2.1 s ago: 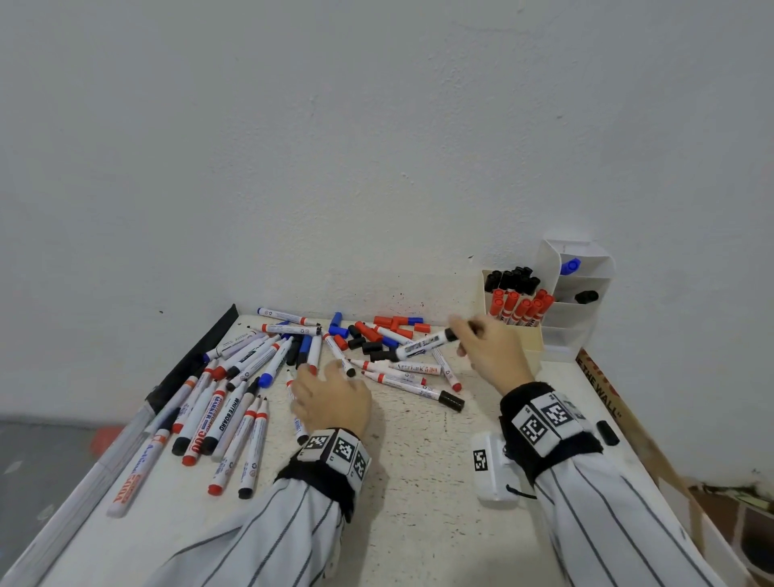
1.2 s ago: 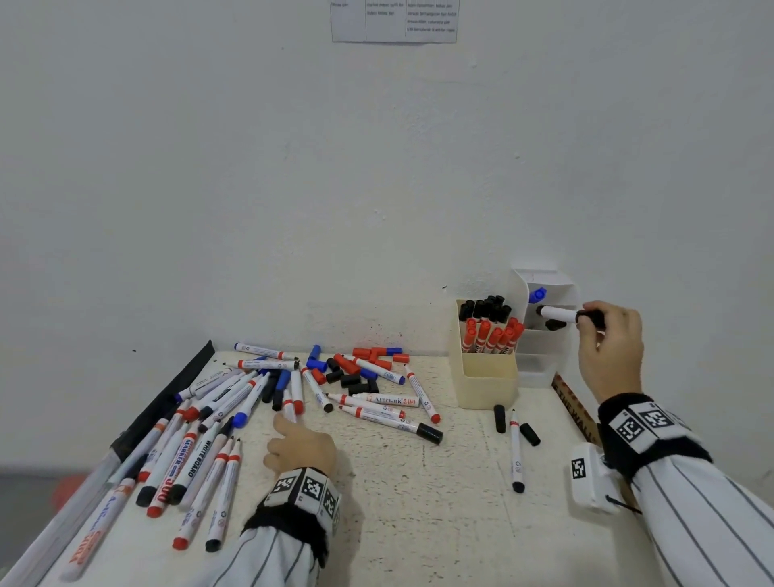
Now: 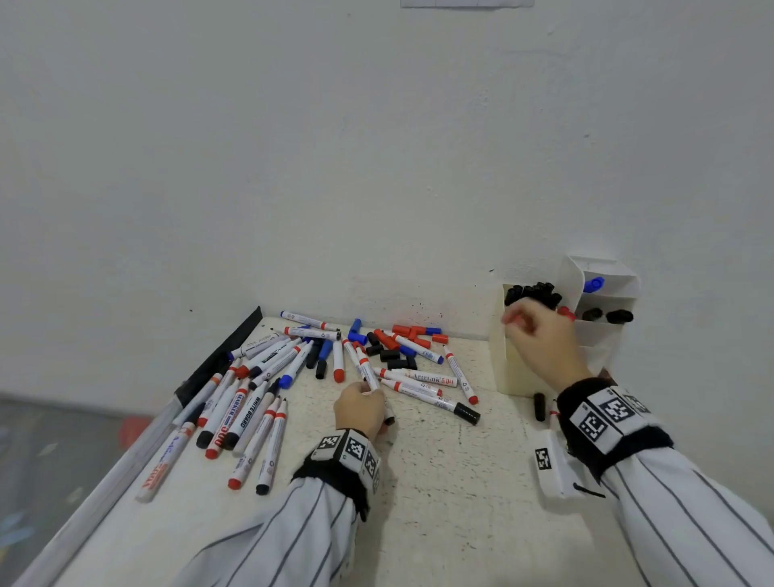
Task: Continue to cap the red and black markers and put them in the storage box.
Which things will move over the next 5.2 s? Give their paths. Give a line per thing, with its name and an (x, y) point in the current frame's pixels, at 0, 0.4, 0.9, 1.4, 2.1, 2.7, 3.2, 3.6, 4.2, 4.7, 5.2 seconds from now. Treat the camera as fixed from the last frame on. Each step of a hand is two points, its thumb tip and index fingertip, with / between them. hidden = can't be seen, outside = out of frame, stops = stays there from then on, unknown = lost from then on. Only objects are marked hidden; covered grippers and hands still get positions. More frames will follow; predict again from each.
white marker with black tip: (374, 387) (364, 378) (366, 379) (367, 378) (395, 378) (414, 388) (424, 387) (427, 387) (489, 339) (535, 272) (511, 297)
black marker cap: (398, 364) (398, 364) (398, 364) (413, 363) (439, 339) (438, 366) (438, 367) (440, 367) (519, 306) (565, 245) (514, 287)
white marker with red tip: (420, 395) (420, 395) (420, 395) (420, 395) (420, 395) (420, 395) (420, 395) (420, 395) (431, 423) (398, 419) (384, 404)
left hand: (375, 388)/(372, 382) (370, 384)/(362, 376) (371, 386)/(364, 377) (372, 386)/(365, 378) (388, 392)/(390, 380) (395, 394)/(412, 386) (418, 382)/(427, 408) (421, 379)/(425, 412) (407, 403)/(408, 398) (398, 398)/(392, 392) (390, 393)/(384, 380)
right hand: (506, 323)/(500, 321) (467, 405)/(444, 401) (414, 363)/(401, 356) (417, 367)/(408, 352) (432, 342)/(419, 341) (434, 347)/(442, 371) (433, 343)/(446, 372) (429, 342)/(437, 370) (518, 294)/(513, 299) (560, 246)/(557, 242) (518, 283)/(517, 284)

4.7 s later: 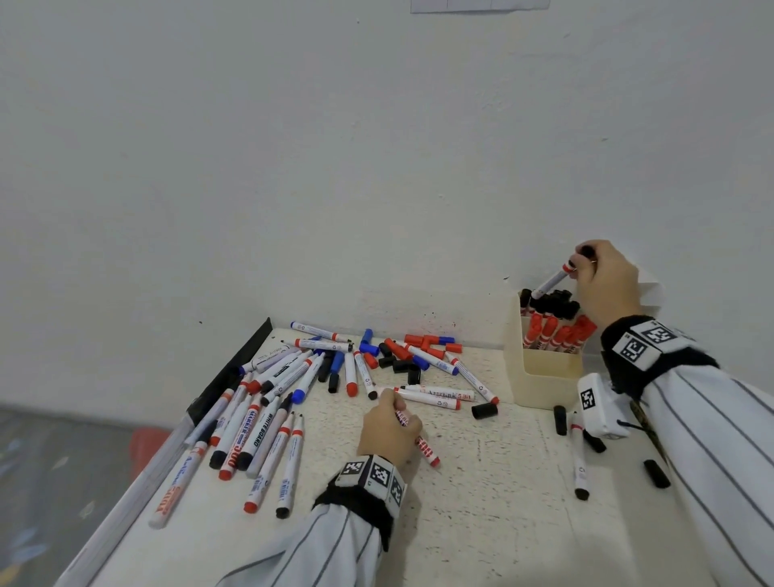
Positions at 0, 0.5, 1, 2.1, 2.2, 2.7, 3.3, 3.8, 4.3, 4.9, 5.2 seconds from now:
white marker with black tip: (554, 281) (528, 306) hidden (526, 306) stops
black marker cap: (585, 253) (531, 296) hidden (524, 292) stops
white marker with red tip: (417, 439) (404, 425) (399, 420) (400, 421) (399, 421) (400, 419) (407, 395) (418, 404) (428, 409) (441, 411) (441, 407)
red marker cap: hidden hidden hidden hidden hidden (433, 354) (453, 345) (469, 381) (457, 394) (458, 397) (451, 395)
left hand: (415, 413)/(408, 408) (406, 409)/(399, 395) (398, 399)/(381, 386) (402, 406)/(388, 388) (402, 406)/(388, 388) (402, 407)/(389, 389) (404, 399)/(401, 389) (415, 406)/(417, 397) (425, 411)/(433, 403) (443, 411)/(446, 420) (437, 406)/(447, 425)
right hand: (580, 254)/(576, 249) (535, 292)/(533, 293) (507, 289)/(499, 287) (427, 360)/(426, 348) (425, 362)/(427, 349) (429, 360)/(436, 369) (455, 342)/(445, 340) (467, 383)/(455, 383) (452, 401)/(445, 388) (454, 373)/(464, 404) (447, 369)/(456, 395)

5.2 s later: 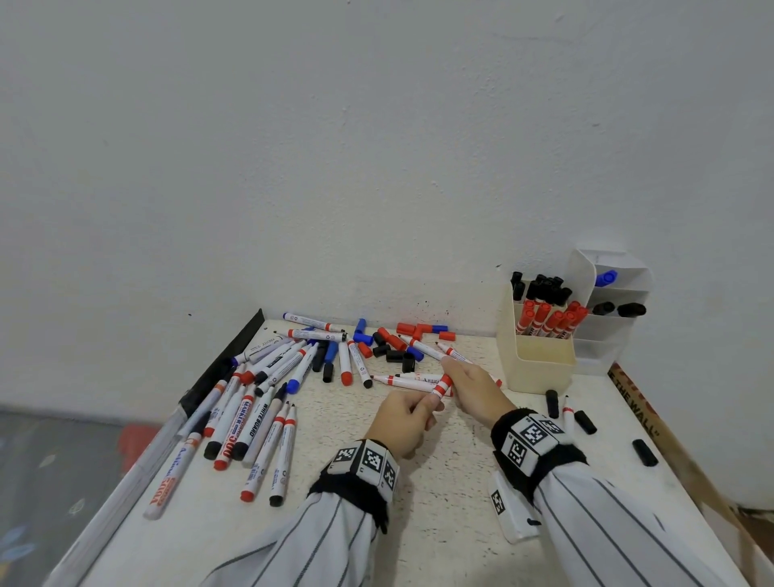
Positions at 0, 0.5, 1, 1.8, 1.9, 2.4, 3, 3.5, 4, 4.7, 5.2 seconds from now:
white marker with red tip: (437, 392) (434, 390) (421, 415) (478, 339) (506, 305) (547, 313) (533, 316) (531, 320) hidden hidden hidden
red marker cap: (446, 380) (441, 377) (440, 387) (504, 307) (546, 274) (568, 286) (540, 300) stops
white marker with black tip: (283, 456) (283, 456) (283, 456) (281, 411) (284, 408) (364, 431) (350, 405) (389, 395) (391, 398) (400, 400) (423, 410)
black marker cap: (645, 453) (645, 453) (645, 453) (645, 453) (645, 453) (645, 453) (645, 453) (645, 453) (617, 428) (581, 396) (473, 392)
left hand: (433, 391)/(443, 410) (434, 385)/(445, 407) (413, 391)/(420, 387) (308, 423)/(288, 399) (312, 416)/(290, 396) (367, 402)/(368, 408) (354, 396)/(350, 387) (390, 400)/(387, 385) (393, 400)/(392, 394) (406, 395)/(405, 387) (426, 414)/(427, 400)
right hand: (442, 355)/(451, 380) (438, 353)/(442, 383) (439, 361)/(445, 394) (506, 296)/(498, 302) (541, 273)/(534, 272) (561, 284)/(566, 274) (529, 311)/(537, 294) (489, 409)/(470, 394) (597, 419)/(599, 411) (586, 397)/(576, 387) (478, 398)/(462, 383)

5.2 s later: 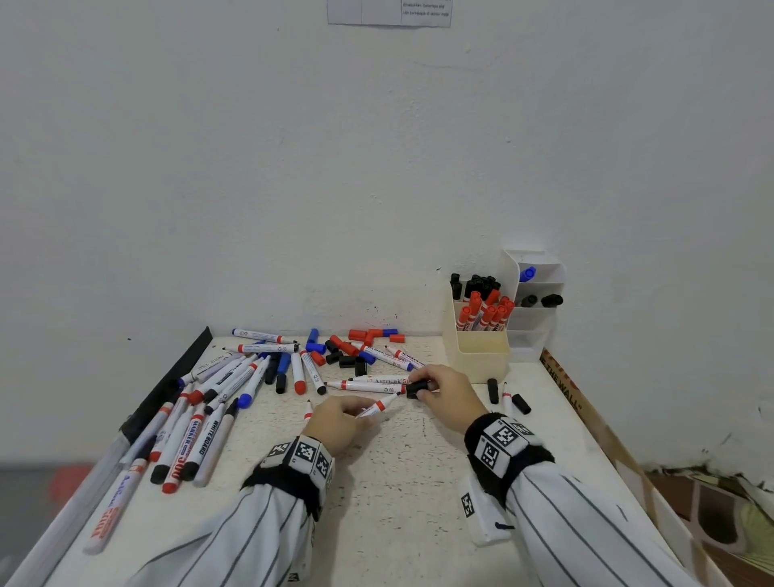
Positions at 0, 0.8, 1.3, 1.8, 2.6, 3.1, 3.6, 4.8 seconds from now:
white marker with black tip: (374, 409) (383, 408) (379, 410) (384, 406) (481, 276) (469, 280) (460, 295) hidden
black marker cap: (417, 386) (404, 395) (392, 395) (398, 393) (508, 252) (478, 257) (459, 279) hidden
white marker with red tip: (308, 415) (308, 415) (308, 415) (308, 415) (386, 433) (363, 403) (343, 376) (280, 357)
left hand: (378, 412)/(378, 399) (386, 408)/(387, 416) (377, 399)/(385, 424) (387, 399)/(394, 415) (402, 427)/(388, 419) (362, 377)/(361, 377) (354, 382)/(349, 371) (303, 371)/(298, 368)
right hand: (424, 392)/(409, 380) (400, 371)/(418, 403) (389, 374)/(393, 398) (396, 376)/(403, 395) (502, 251)/(500, 248) (474, 261)/(476, 252) (460, 281)/(461, 292) (327, 356)/(316, 350)

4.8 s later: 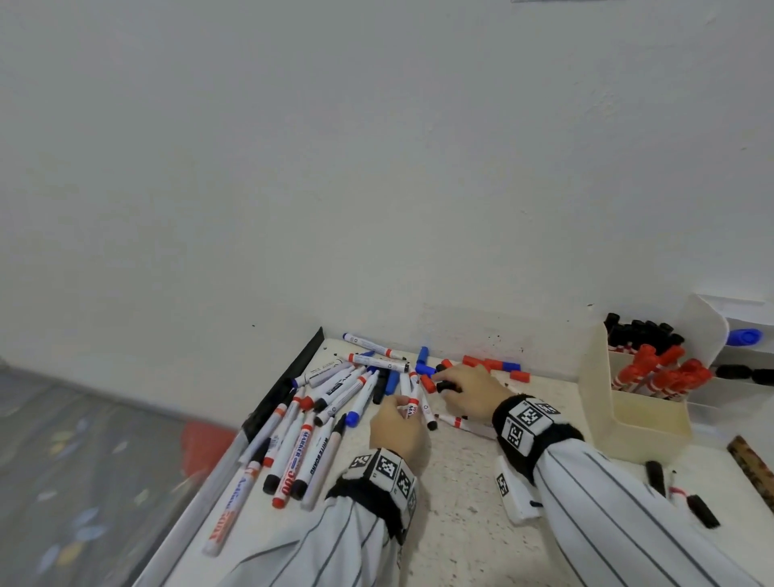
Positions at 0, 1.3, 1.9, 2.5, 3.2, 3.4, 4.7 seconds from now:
white marker with red tip: (411, 405) (432, 409) (461, 412) (436, 414) (513, 356) (609, 322) hidden
red marker cap: hidden (457, 383) (462, 391) (440, 390) (534, 332) (627, 283) (629, 338)
white marker with black tip: (426, 407) (426, 407) (426, 407) (426, 407) (426, 407) (417, 395) (410, 395)
left hand: (416, 403)/(410, 396) (436, 410)/(433, 395) (452, 408)/(462, 420) (433, 394)/(445, 417) (444, 414)/(443, 408) (440, 416)/(438, 413) (427, 406)/(396, 378)
right hand: (442, 389)/(429, 377) (457, 384)/(440, 378) (454, 365)/(463, 399) (437, 366)/(437, 390) (535, 317)/(529, 329) (620, 279)/(615, 278) (617, 330)/(616, 334)

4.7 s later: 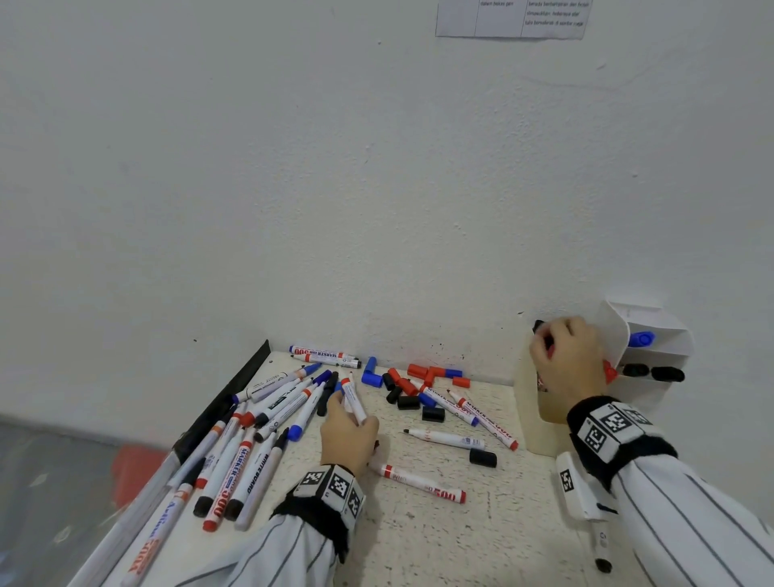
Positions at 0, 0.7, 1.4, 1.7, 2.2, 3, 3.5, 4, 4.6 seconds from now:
white marker with black tip: (356, 405) (342, 397) (359, 412) (356, 407) (358, 404) (382, 408) (402, 418) (414, 431) (424, 421)
black marker cap: hidden hidden (409, 404) (404, 404) (395, 402) (427, 360) (448, 398) (452, 413) (440, 402)
white marker with red 500 label: (418, 482) (409, 460) (446, 427) hidden hidden (448, 430) stops
left hand: (369, 415)/(339, 388) (359, 407)/(356, 407) (368, 411)/(362, 411) (368, 412)/(362, 410) (367, 412)/(361, 410) (376, 414)/(378, 408) (396, 423)/(399, 408) (415, 433)/(420, 419) (411, 417)/(423, 442)
right hand: (539, 336)/(539, 339) (408, 469)/(404, 463) (451, 407)/(446, 407) (397, 409)/(382, 393) (389, 407)/(382, 400) (423, 360)/(418, 346) (449, 402)/(438, 388) (449, 386)/(464, 422) (436, 378)/(437, 403)

